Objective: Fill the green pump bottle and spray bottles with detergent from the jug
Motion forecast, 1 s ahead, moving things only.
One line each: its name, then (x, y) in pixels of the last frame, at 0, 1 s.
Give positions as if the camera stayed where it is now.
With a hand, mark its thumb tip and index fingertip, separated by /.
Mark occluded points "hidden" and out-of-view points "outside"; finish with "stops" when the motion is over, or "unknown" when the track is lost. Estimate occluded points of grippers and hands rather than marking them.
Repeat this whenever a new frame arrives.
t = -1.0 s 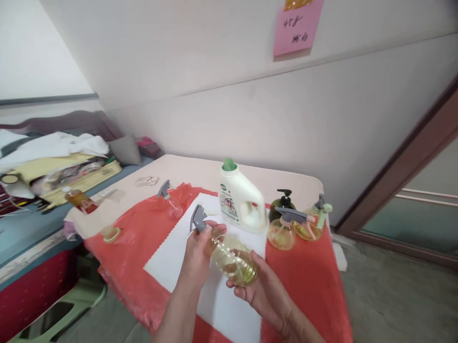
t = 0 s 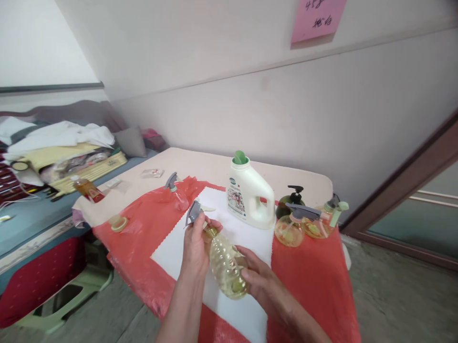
grey trigger spray head with tube: (195, 212) (143, 230)
left hand: (203, 213)/(207, 221) (147, 221)/(157, 222)
right hand: (242, 274)/(236, 245) (224, 282)/(231, 245)

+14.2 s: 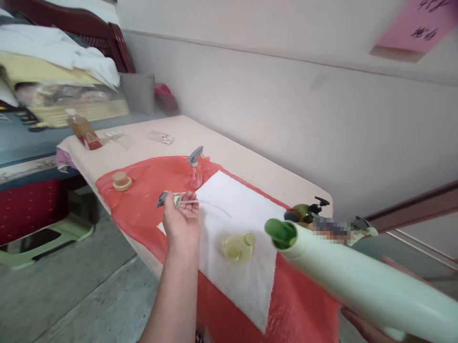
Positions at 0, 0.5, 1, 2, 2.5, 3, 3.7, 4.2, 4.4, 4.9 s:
yellow ribbed spray bottle: (238, 249) (238, 249) (238, 249) (277, 249) (268, 261) (255, 241) (279, 256) (305, 262) (309, 264) (310, 264)
grey trigger spray head with tube: (169, 200) (182, 186) (215, 187) (255, 206) (252, 206) (237, 203) (278, 233) (331, 244) (337, 246) (341, 248)
white detergent jug with green spout: hidden (314, 187) (300, 191) (279, 198) stops
left hand: (172, 192)/(180, 195) (189, 184)/(197, 190) (232, 192)/(240, 200) (266, 213)/(271, 215) (259, 210)/(258, 218) (247, 206)/(247, 212) (307, 257)/(295, 237) (290, 241)/(282, 235) (286, 238)/(279, 234) (286, 236)/(278, 235)

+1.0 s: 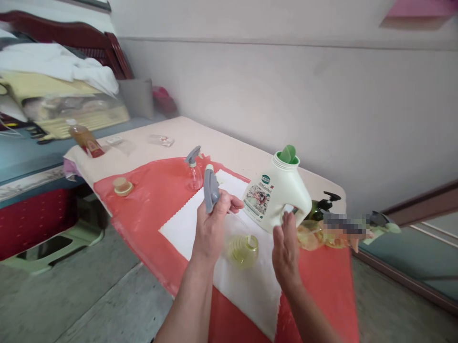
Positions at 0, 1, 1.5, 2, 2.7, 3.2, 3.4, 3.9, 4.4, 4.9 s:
yellow ribbed spray bottle: (243, 251) (284, 253) (275, 266) (260, 243) (288, 259) (319, 264) (322, 266) (324, 267) (346, 266) (343, 265)
grey trigger spray head with tube: (210, 189) (256, 207) (253, 207) (237, 204) (284, 235) (347, 244) (355, 248) (360, 250) (397, 255) (390, 254)
white detergent jug with green spout: (307, 187) (284, 195) stops
left hand: (228, 193)/(238, 201) (268, 214)/(274, 216) (261, 210)/(261, 220) (248, 206)/(248, 213) (318, 262)/(303, 238) (297, 244)/(289, 237) (293, 240)/(285, 235) (292, 239)/(284, 237) (295, 240)/(285, 239) (287, 237)/(282, 235)

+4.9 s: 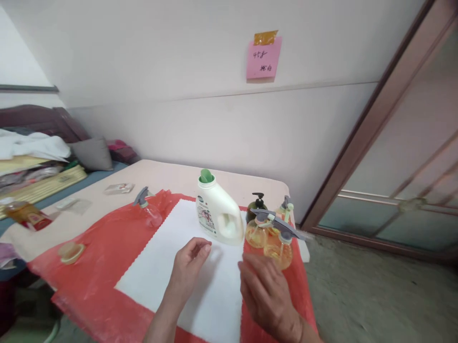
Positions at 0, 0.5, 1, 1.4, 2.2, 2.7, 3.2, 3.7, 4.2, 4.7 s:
pink clear spray bottle: (153, 217) (153, 217) (153, 217) (203, 253) (205, 265) (204, 265) (204, 263) (206, 267) (208, 262) (213, 258)
grey trigger spray head with tube: (142, 197) (142, 197) (140, 197) (163, 218) (167, 230) (165, 229) (163, 228) (164, 228) (147, 230) (146, 226)
left hand: (209, 245)/(211, 246) (178, 226)/(178, 229) (150, 197)/(147, 204) (176, 224)/(184, 225) (176, 229)/(182, 238) (175, 229)/(182, 238) (173, 228)/(180, 237) (174, 229)/(180, 238) (153, 227)/(163, 236) (150, 228)/(157, 238)
right hand: (251, 275)/(242, 264) (232, 270)/(220, 267) (226, 273)/(215, 276) (232, 248)/(213, 250) (207, 288)/(214, 251) (223, 257)/(209, 258) (208, 287)/(217, 249) (227, 252)/(210, 256) (213, 281)/(220, 247) (214, 278)/(221, 248)

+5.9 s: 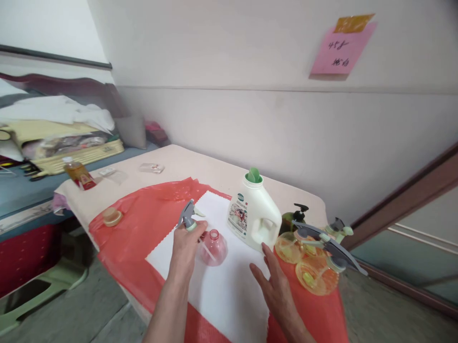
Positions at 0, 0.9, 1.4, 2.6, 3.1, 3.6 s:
white detergent jug with green spout: (254, 212) (291, 250) (297, 275) (289, 262) stops
grey trigger spray head with tube: (188, 215) (156, 219) (157, 214) (154, 216) stops
left hand: (208, 222)/(203, 225) (171, 214)/(170, 221) (161, 212)/(170, 221) (159, 213)/(167, 222) stops
right hand: (253, 264)/(263, 245) (266, 251)/(288, 238) (295, 277)/(285, 240) (289, 268)/(260, 233) (287, 265)/(259, 230) (292, 269)/(260, 236)

